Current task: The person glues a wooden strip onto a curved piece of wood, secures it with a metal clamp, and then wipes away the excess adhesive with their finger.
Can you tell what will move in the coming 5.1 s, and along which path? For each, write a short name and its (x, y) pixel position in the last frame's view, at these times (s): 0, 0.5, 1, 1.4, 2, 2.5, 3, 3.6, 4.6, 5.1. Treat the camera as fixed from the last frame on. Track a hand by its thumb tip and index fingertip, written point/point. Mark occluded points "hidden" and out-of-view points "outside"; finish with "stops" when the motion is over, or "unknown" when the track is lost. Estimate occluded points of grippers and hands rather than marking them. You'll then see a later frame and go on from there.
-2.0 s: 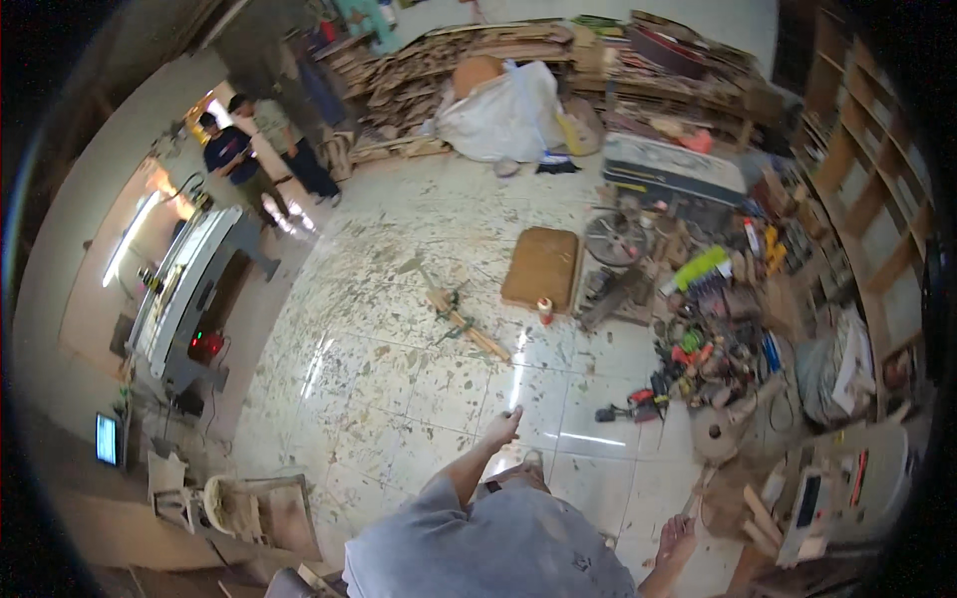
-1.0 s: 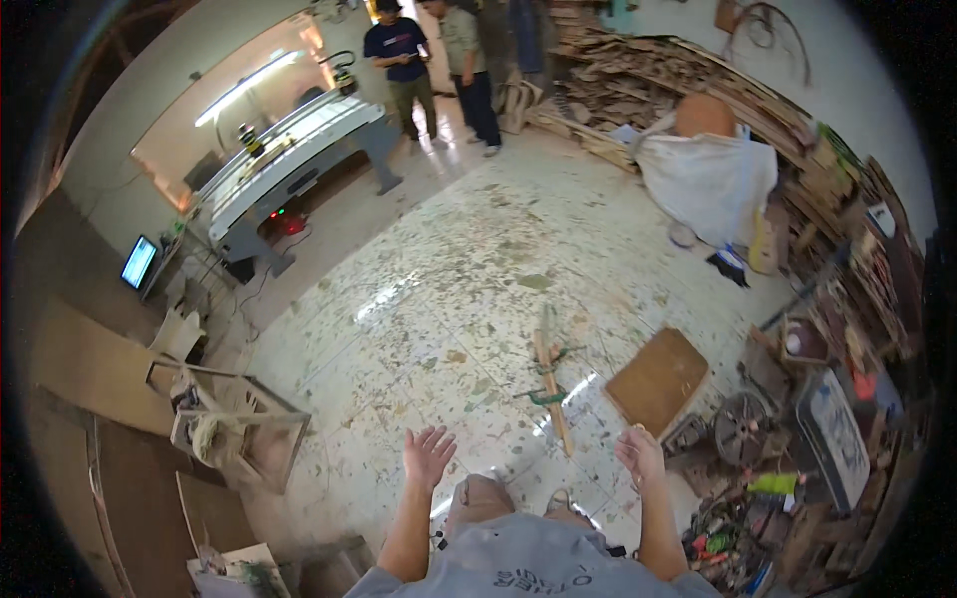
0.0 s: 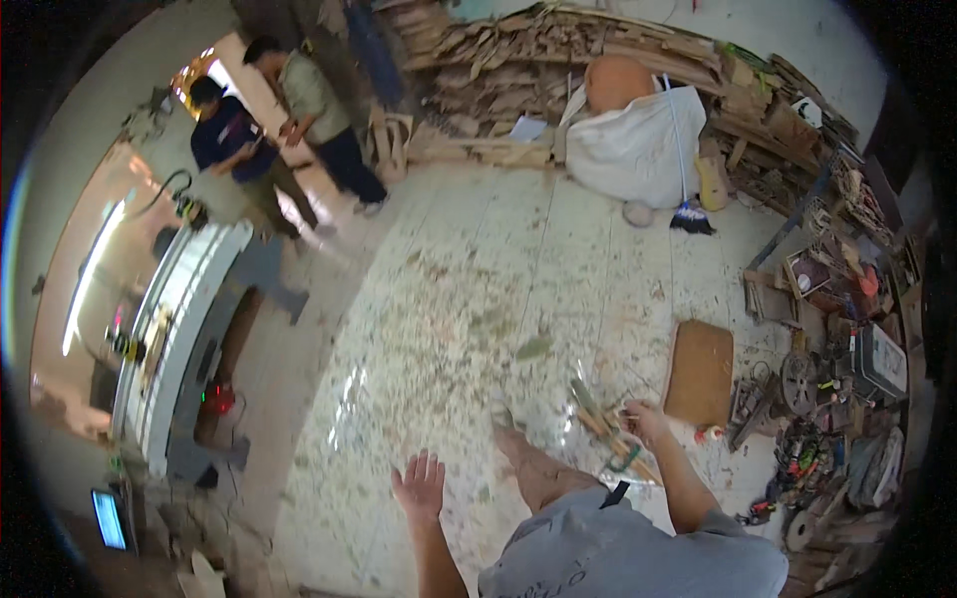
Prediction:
left hand: (390, 467)/(414, 454) (351, 336)/(372, 338) (378, 209)/(392, 214) (425, 136)/(436, 141) (440, 108)/(446, 116) (482, 76)/(484, 80) (499, 69)/(500, 69) (502, 72)/(502, 74) (507, 53)/(510, 61) (452, 34)/(451, 38)
right hand: (630, 401)/(626, 402) (552, 270)/(552, 275) (534, 304)/(541, 312) (532, 292)/(536, 299) (526, 112)/(527, 118) (551, 78)/(551, 85) (562, 30)/(570, 36) (583, 21)/(586, 26) (607, 35)/(613, 37) (619, 62)/(622, 66)

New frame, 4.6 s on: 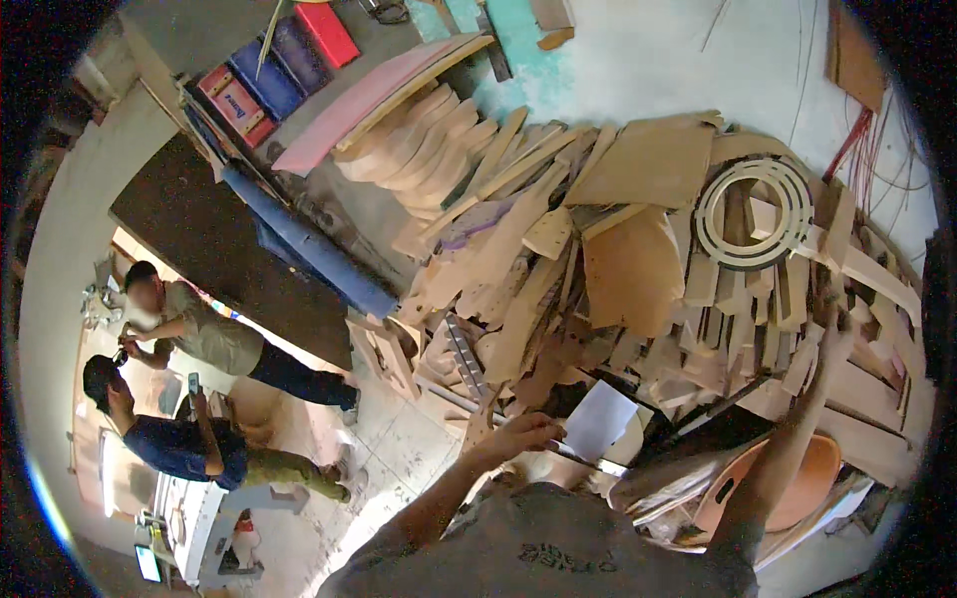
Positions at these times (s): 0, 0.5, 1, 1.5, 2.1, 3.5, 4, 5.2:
left hand: (553, 429)/(560, 433) (430, 287)/(434, 286) (440, 232)/(426, 229) (564, 164)/(561, 163) (546, 178)/(549, 159) outside/(555, 594) outside outside
right hand: (832, 304)/(838, 304) (806, 450)/(805, 447) (734, 530)/(729, 532) outside (613, 570)/(609, 573) outside outside outside

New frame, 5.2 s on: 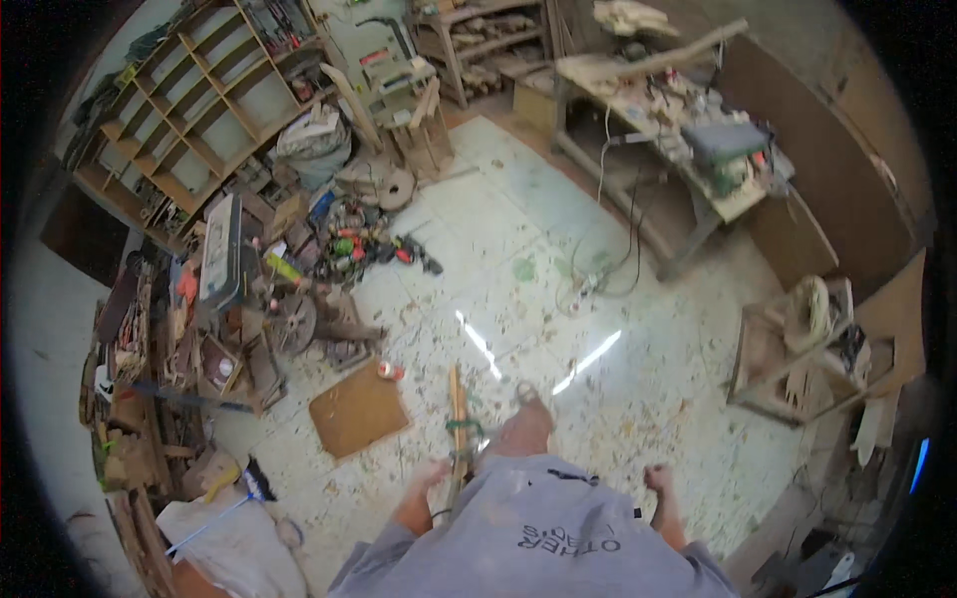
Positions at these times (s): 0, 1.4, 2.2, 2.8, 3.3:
left hand: (444, 463)/(440, 473) (421, 219)/(422, 233) (339, 47)/(331, 53) (344, 37)/(332, 41) (343, 33)/(331, 40)
right hand: (640, 461)/(642, 470) (512, 149)/(522, 154) (493, 105)/(496, 107) (411, 76)/(399, 78) (395, 73)/(391, 75)

